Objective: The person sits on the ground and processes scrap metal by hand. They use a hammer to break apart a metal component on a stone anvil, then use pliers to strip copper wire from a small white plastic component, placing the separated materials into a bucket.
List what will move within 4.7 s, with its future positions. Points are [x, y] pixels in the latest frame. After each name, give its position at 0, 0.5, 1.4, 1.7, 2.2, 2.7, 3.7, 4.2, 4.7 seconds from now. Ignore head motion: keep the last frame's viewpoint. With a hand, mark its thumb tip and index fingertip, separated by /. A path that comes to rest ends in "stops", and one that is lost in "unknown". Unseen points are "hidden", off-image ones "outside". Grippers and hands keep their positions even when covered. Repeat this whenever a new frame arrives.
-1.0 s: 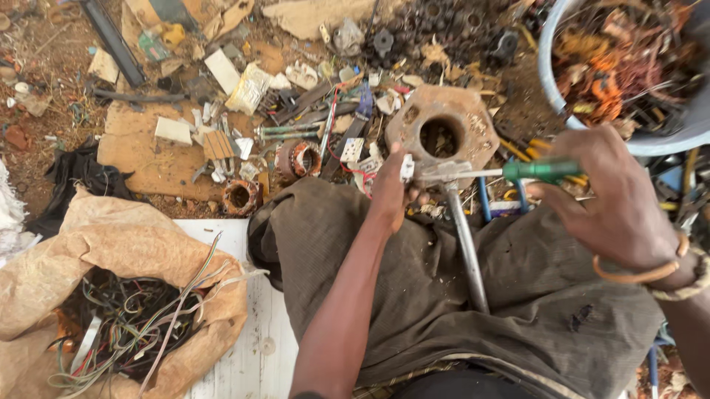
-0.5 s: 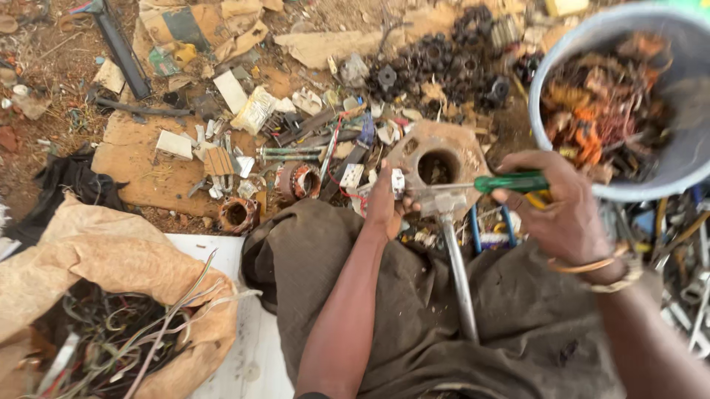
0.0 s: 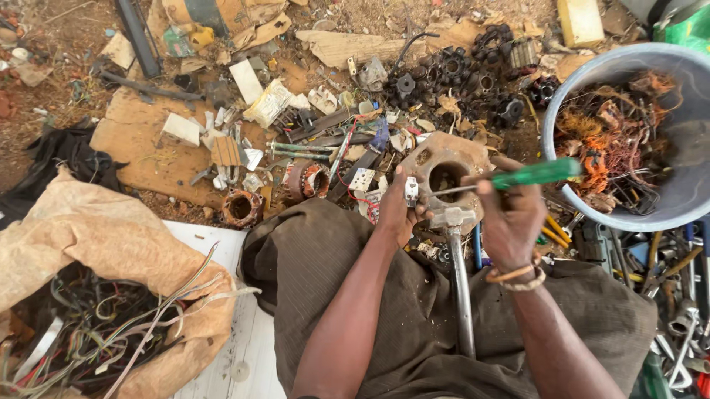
green-handled screwdriver: [513, 177] [426, 191] [422, 217] [445, 234] [497, 273] [579, 333] [548, 232] [484, 255] [484, 255]
small white plastic component: [412, 190] [413, 197] [402, 225] [398, 234] [382, 231] [391, 255] [380, 244] [389, 237] [397, 228]
left hand: [398, 167]/[421, 179] [400, 168]/[419, 167] [398, 208]/[416, 209] [381, 217]/[403, 218] [374, 217]/[403, 218] [375, 233]/[403, 236] [361, 214]/[387, 227] [369, 207]/[398, 222] [380, 198]/[407, 212]
right hand: [487, 179]/[503, 160] [420, 203]/[436, 204] [419, 233]/[431, 227] [386, 268]/[395, 249] outside/[316, 380] [574, 341]/[592, 322] [557, 236]/[583, 243] [498, 243]/[507, 235] [525, 230]/[529, 219]

